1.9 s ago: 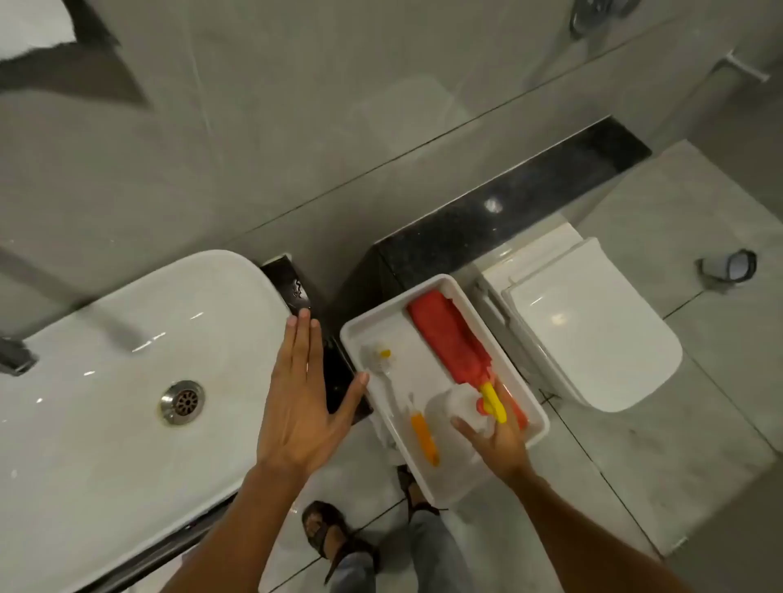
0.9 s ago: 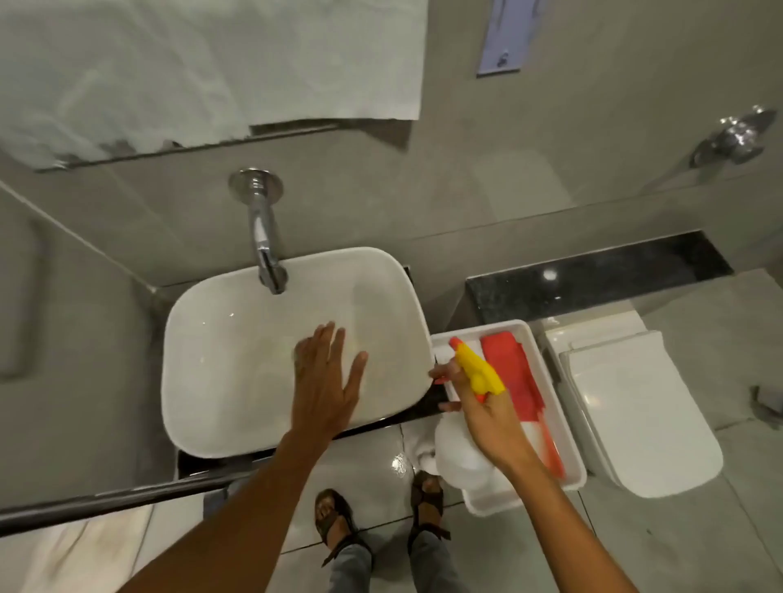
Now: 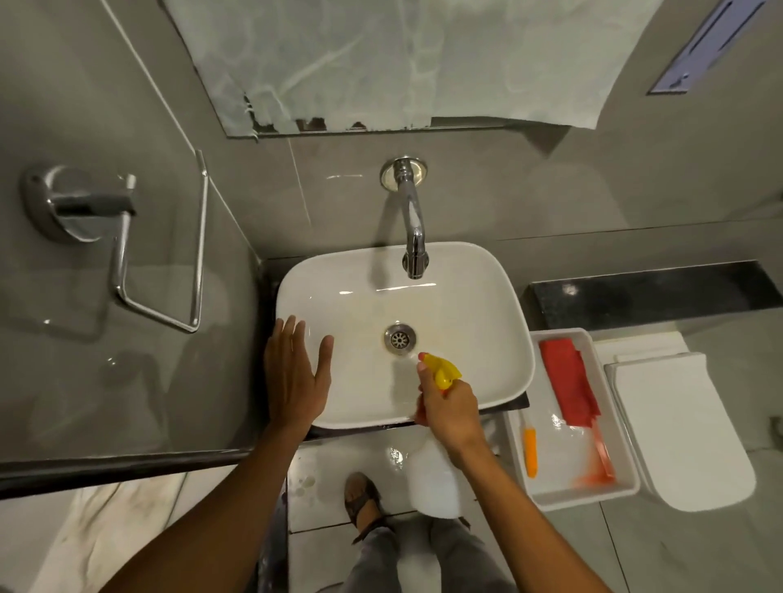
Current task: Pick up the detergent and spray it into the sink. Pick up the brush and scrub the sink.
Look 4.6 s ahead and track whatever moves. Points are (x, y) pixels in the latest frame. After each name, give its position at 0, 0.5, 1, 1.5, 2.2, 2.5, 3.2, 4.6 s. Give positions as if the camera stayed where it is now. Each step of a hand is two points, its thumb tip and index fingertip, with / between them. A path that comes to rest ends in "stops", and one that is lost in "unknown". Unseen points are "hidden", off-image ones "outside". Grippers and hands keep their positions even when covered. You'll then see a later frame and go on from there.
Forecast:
white spray bottle with yellow and red nozzle: (436, 446) (501, 461) (412, 458) (443, 400) (553, 452) (597, 443) (591, 438) (587, 443)
white scrub brush with orange handle: (527, 428) (527, 428) (527, 428) (527, 428) (527, 428) (527, 428) (527, 428) (579, 401)
left hand: (327, 338)/(300, 324) (325, 339)/(303, 327) (324, 339)/(303, 327) (323, 337)/(303, 329) (391, 350)/(370, 331) (526, 358)/(498, 328) (562, 368)/(539, 321) (551, 353)/(523, 321)
right hand: (424, 362)/(416, 370) (499, 370)/(488, 379) (385, 367)/(378, 391) (436, 316)/(426, 325) (576, 388)/(560, 382) (607, 398)/(608, 391) (602, 412)/(603, 419) (583, 419)/(577, 427)

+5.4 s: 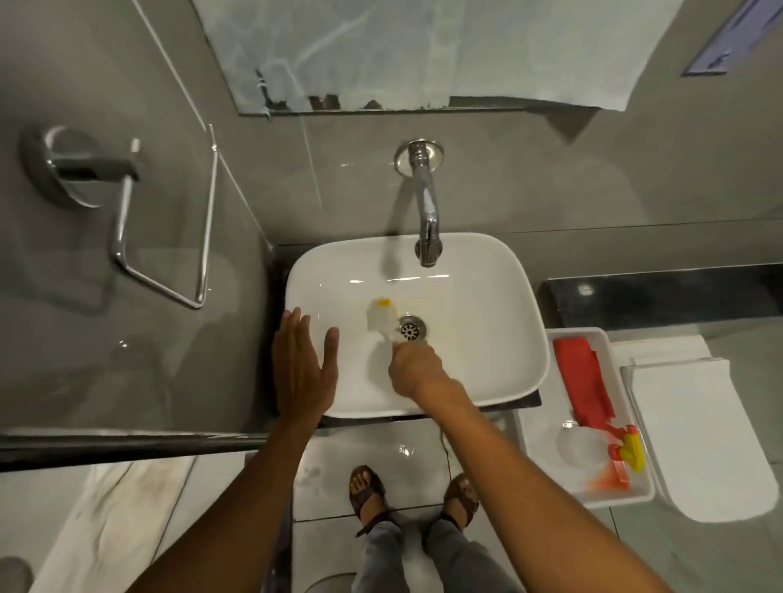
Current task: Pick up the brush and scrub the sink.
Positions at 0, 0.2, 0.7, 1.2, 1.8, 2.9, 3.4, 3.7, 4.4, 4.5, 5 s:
white scrub brush with orange handle: (399, 342) (383, 374) (500, 336) (351, 327) (479, 319) (411, 348) (401, 383) (404, 304) (354, 383) (361, 342) (365, 346)
right hand: (402, 358)/(401, 358) (397, 393)/(394, 390) (507, 362)/(509, 360) (352, 341)/(362, 345) (482, 348)/(494, 328) (414, 356)/(431, 362) (409, 408)/(410, 406) (412, 319)/(428, 315) (360, 394)/(361, 402) (365, 353)/(375, 360) (372, 359)/(388, 358)

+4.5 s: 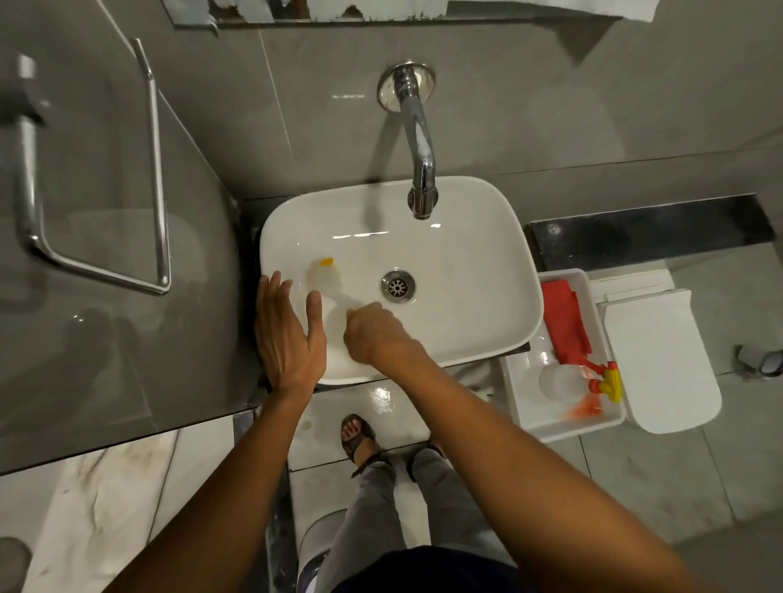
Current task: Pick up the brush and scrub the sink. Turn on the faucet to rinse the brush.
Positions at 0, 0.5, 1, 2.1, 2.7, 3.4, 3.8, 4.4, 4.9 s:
white scrub brush with orange handle: (350, 304) (355, 308) (513, 299) (430, 321) (452, 306) (456, 309) (471, 326) (451, 316) (469, 338)
left hand: (310, 293)/(286, 283) (310, 292)/(288, 285) (308, 292)/(289, 287) (463, 198)/(416, 233) (435, 205)/(413, 230) (433, 198)/(408, 220) (432, 198)/(406, 223) (427, 198)/(409, 223) (435, 201)/(410, 222)
right hand: (356, 316)/(367, 322) (364, 322)/(379, 318) (527, 319)/(535, 316) (430, 331)/(433, 351) (453, 321)/(458, 337) (464, 314)/(459, 338) (469, 327)/(489, 363) (460, 321)/(460, 345) (475, 337)/(484, 369)

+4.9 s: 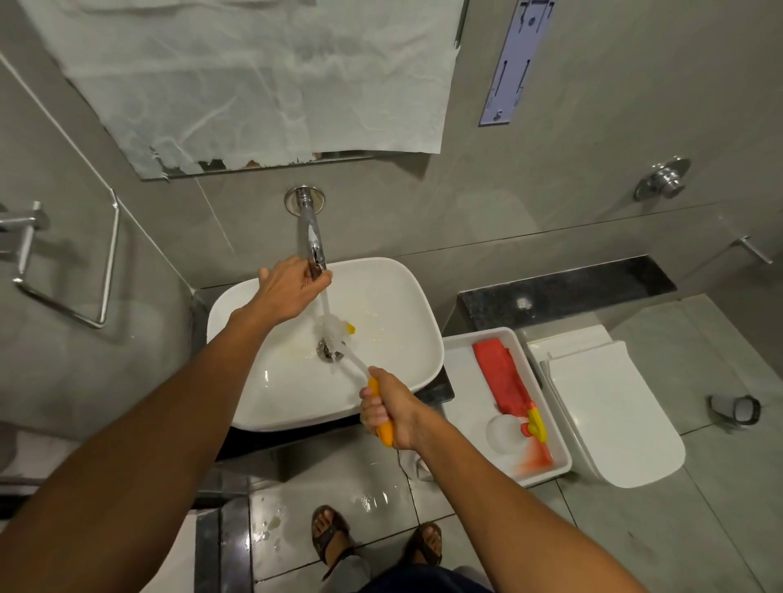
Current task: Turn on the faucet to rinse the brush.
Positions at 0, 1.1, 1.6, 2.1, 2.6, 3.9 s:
white scrub brush with orange handle: (362, 372) (361, 373) (368, 367) (355, 360) (348, 359) (472, 391)
left hand: (328, 271)/(309, 287) (330, 274)/(323, 271) (331, 274)/(327, 273) (334, 272)/(320, 270) (341, 269)/(311, 278) (471, 329)/(434, 299)
right hand: (370, 373)/(372, 394) (374, 366)/(367, 401) (374, 373)/(382, 394) (357, 366)/(369, 385) (350, 367)/(363, 389) (471, 397)/(472, 409)

